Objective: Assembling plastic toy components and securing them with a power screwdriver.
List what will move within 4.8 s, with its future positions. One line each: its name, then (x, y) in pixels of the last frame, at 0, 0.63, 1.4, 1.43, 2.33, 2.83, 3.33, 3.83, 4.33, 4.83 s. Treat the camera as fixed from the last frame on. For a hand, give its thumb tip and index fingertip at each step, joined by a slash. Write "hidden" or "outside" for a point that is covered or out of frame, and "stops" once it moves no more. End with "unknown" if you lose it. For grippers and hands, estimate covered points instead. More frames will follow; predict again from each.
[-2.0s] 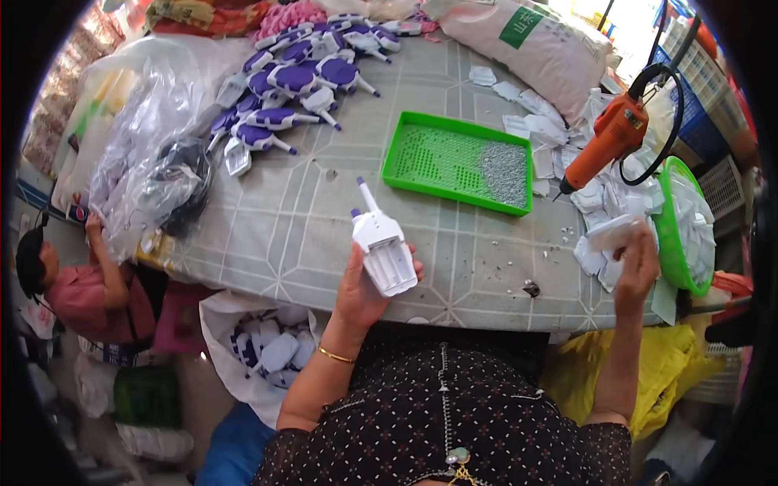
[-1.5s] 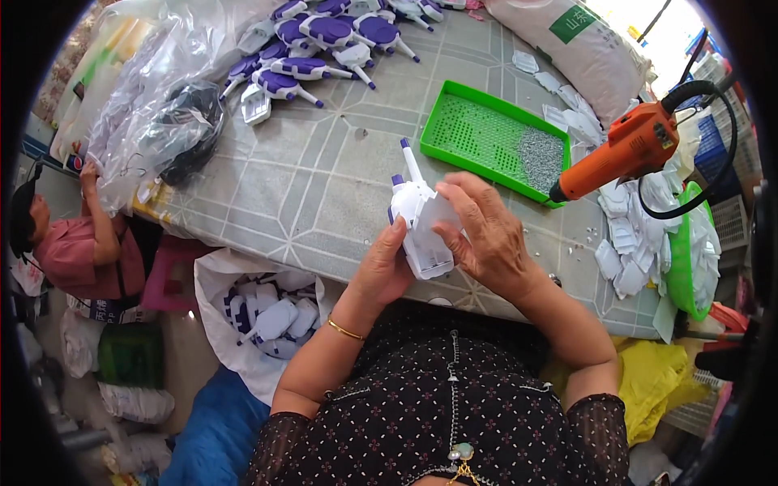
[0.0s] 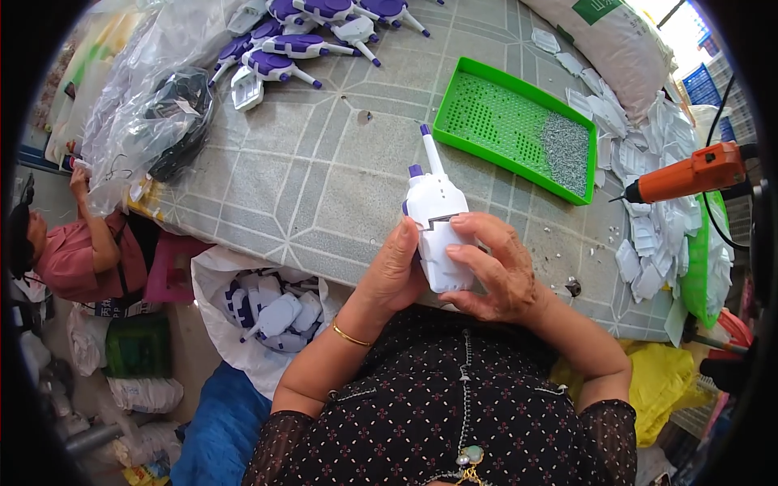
white and purple toy walkie-talkie: (439, 228) (441, 238) (426, 212) (431, 211) (459, 215) (459, 219) (459, 221) (456, 221) (454, 219) (453, 214)
white plastic battery cover: (446, 255) (446, 265) (448, 223) (452, 220) (482, 215) (482, 219) (483, 219) (479, 217) (477, 215) (477, 211)
orange power screwdriver: (687, 174) (687, 174) (687, 174) (687, 174) (680, 161) (641, 94) (617, 83) (616, 83) (617, 85) (654, 119)
left hand: (405, 216)/(446, 203) (411, 223)/(448, 211) (416, 217)/(434, 190) (423, 221)/(440, 198) (472, 242)/(473, 189) (472, 246)/(476, 191) (471, 245)/(475, 190) (468, 242)/(467, 189) (469, 240)/(463, 185) (474, 236)/(461, 182)
right hand: (443, 297)/(453, 248) (453, 304)/(446, 267) (459, 262)/(462, 214) (465, 259)/(467, 210) (632, 182)/(651, 146) (575, 84)/(582, 80) (558, 77)/(565, 78) (554, 80)/(560, 79) (559, 81)/(563, 81) (598, 116)/(599, 102)

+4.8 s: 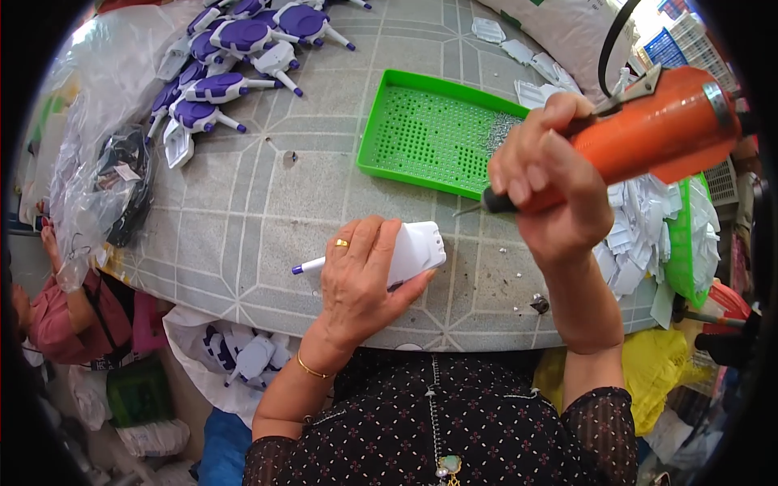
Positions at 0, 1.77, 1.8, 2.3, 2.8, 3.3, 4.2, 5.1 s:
white and purple toy walkie-talkie: (396, 253) (406, 247) (410, 248) (210, 338) (255, 339) (255, 360) stops
white plastic battery cover: (419, 248) (428, 243) (431, 243) (208, 326) (259, 330) (259, 340) (259, 356) (259, 356)
orange power screwdriver: (626, 140) (583, 171) (599, 173) (641, 161) stops
white and purple toy walkie-talkie: (275, 58) (275, 58) (275, 58) (275, 58) (275, 58) (275, 58) (280, 59) (330, 329)
left hand: (421, 273)/(397, 221) (432, 266)/(409, 213) (432, 268)/(410, 215) (227, 338)/(198, 317) (274, 339)/(240, 331) (244, 340)/(229, 331) (359, 292)/(337, 272) (271, 293)/(359, 284)
right hand: (545, 140)/(547, 116) (454, 215)/(486, 207) (465, 207)/(498, 203) (590, 211)/(606, 176) (611, 187)/(614, 168) (628, 304)/(626, 293) (299, 89)/(306, 81) (430, 264)/(418, 221)

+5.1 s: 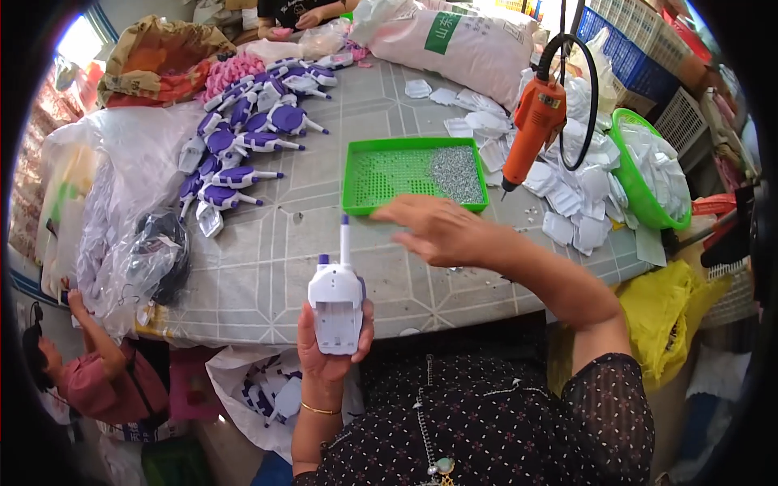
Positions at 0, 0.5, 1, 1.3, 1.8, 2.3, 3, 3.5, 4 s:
orange power screwdriver: (534, 131) (534, 131) (534, 131) (534, 131) (534, 131) (534, 131) (534, 131) (534, 131) (523, 116)
white and purple toy walkie-talkie: (337, 306) (372, 291) (368, 291) (378, 295) (375, 291) (380, 291) (383, 276) (405, 275) (403, 268)
white plastic battery cover: hidden (440, 239) (395, 318) (402, 320) (394, 316) (398, 316) (402, 278) (417, 275) (420, 268)
left hand: (295, 295)/(354, 279) (358, 291)/(386, 270) (357, 298)/(380, 277) (362, 299)/(385, 280) (363, 308)/(379, 279) (384, 317)/(378, 281) (396, 306)/(386, 284) (419, 297)/(404, 261) (423, 289)/(401, 253)
right hand: (396, 253)/(383, 229) (439, 250)/(441, 229) (418, 338)/(385, 299) (421, 345)/(391, 306) (418, 339)/(398, 305) (424, 335)/(404, 309) (420, 306)/(405, 266) (459, 267)/(458, 240) (490, 141)/(501, 115)

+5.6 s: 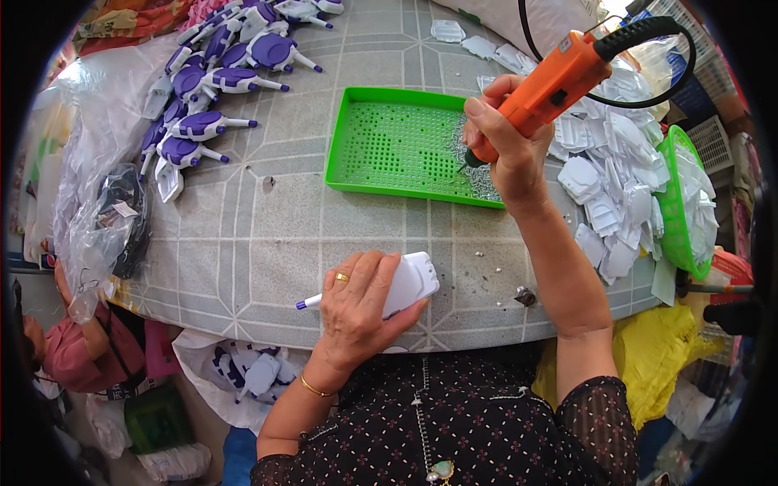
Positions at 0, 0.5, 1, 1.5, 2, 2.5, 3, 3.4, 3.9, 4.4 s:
orange power screwdriver: (539, 97) (594, 148) (580, 212) (569, 227) (556, 207) (600, 131) stops
white and purple toy walkie-talkie: hidden (391, 286) (390, 287) (392, 286) (394, 285) (224, 368) (247, 387) hidden hidden hidden
white plastic battery cover: hidden (415, 275) (416, 275) (416, 275) (415, 272) (229, 345) hidden hidden hidden hidden
white and purple toy walkie-talkie: (272, 51) (272, 51) (272, 51) (272, 51) (272, 51) (272, 51) (269, 55) (249, 51) (264, 381) (338, 304)
right hand: (469, 105)/(485, 92) (516, 154)/(519, 120) (481, 250)/(494, 195) (466, 252)/(488, 220) (435, 254)/(469, 231) (609, 222)/(665, 212) (293, 95)/(295, 85) (261, 54)/(270, 53) (322, 352)/(338, 337) (536, 164)/(541, 145)

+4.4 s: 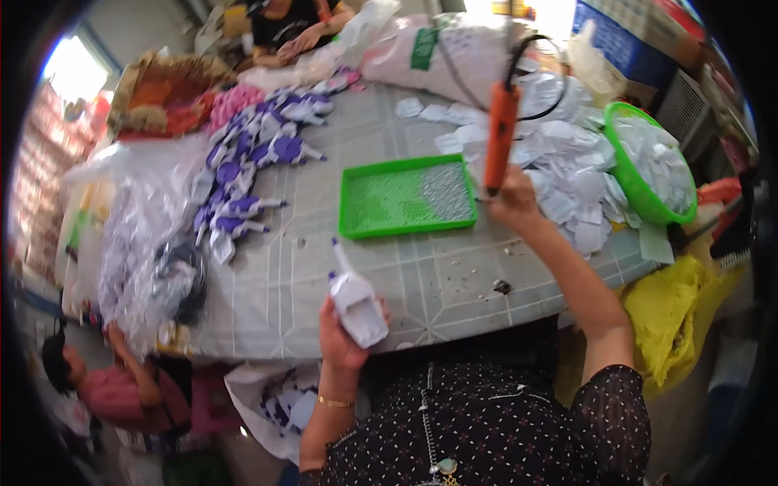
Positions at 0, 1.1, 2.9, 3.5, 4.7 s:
white and purple toy walkie-talkie: (357, 307) (359, 298) (361, 298) (362, 294) (368, 288)
white plastic battery cover: hidden (387, 308) (380, 318) (382, 312) (393, 282)
left hand: (322, 293)/(366, 280) (344, 301)/(366, 273) (340, 305)/(385, 281) (350, 304)/(386, 282) (379, 295)/(367, 267)
right hand: (494, 186)/(493, 171) (410, 330)/(403, 299) (407, 338)/(375, 304) (407, 331)/(379, 305) (412, 293)/(396, 263)

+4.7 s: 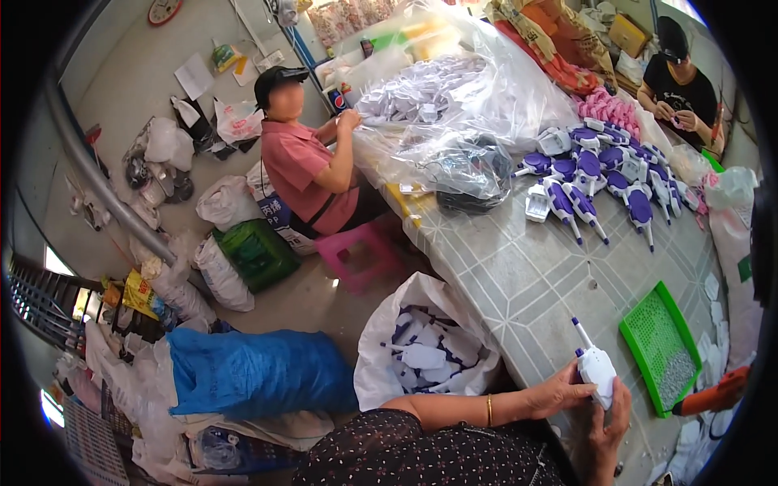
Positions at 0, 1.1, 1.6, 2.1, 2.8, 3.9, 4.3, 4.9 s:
white and purple toy walkie-talkie: (597, 375) (603, 372) (717, 358) (602, 348) (597, 346) (591, 350) (590, 345) (597, 346)
white plastic battery cover: (602, 388) (610, 383) (610, 371) (610, 358) (605, 356) (597, 360) (595, 354) (605, 354)
left hand: (591, 386)/(600, 355) (568, 393)/(568, 389) (565, 392)/(567, 385) (562, 396)/(567, 390) (562, 398)/(567, 391) (564, 400)/(565, 395) (569, 391)/(568, 384) (571, 389)/(575, 371)
right hand: (598, 408)/(617, 380) (609, 405)/(626, 379) (696, 380)/(711, 358) (612, 378)/(626, 351) (607, 375)/(621, 348) (595, 381)/(615, 353) (595, 375)/(613, 346) (595, 372)/(624, 345)

